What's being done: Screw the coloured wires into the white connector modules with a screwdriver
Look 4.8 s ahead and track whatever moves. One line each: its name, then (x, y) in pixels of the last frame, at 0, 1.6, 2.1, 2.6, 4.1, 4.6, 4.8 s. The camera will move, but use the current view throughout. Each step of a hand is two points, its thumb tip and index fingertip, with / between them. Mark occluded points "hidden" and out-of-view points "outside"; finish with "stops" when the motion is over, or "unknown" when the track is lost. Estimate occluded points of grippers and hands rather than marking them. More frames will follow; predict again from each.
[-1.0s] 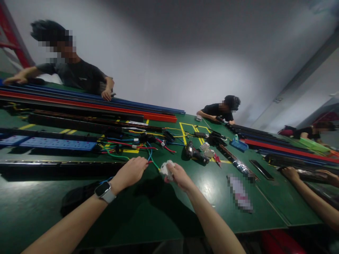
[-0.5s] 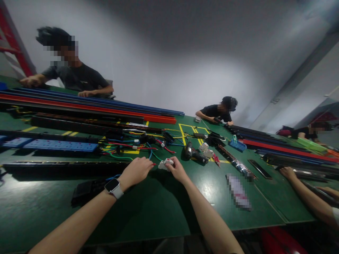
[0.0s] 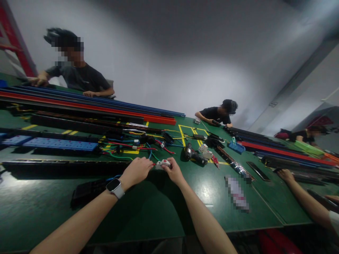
black cordless screwdriver: (194, 155) hidden hidden hidden (167, 191) (166, 192) hidden

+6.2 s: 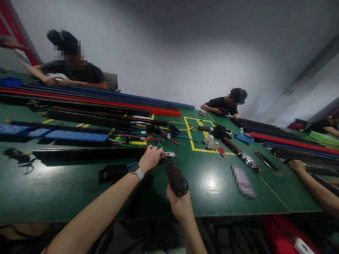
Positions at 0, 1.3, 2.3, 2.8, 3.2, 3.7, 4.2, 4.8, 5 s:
right hand: (169, 185)/(168, 188) (169, 186)/(169, 181) stops

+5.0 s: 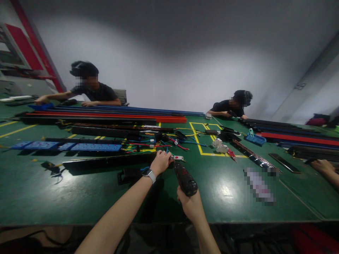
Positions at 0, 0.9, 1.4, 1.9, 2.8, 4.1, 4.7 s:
left hand: (172, 159)/(171, 157) (173, 159)/(171, 157) (173, 159)/(172, 157) (179, 158)/(178, 157) stops

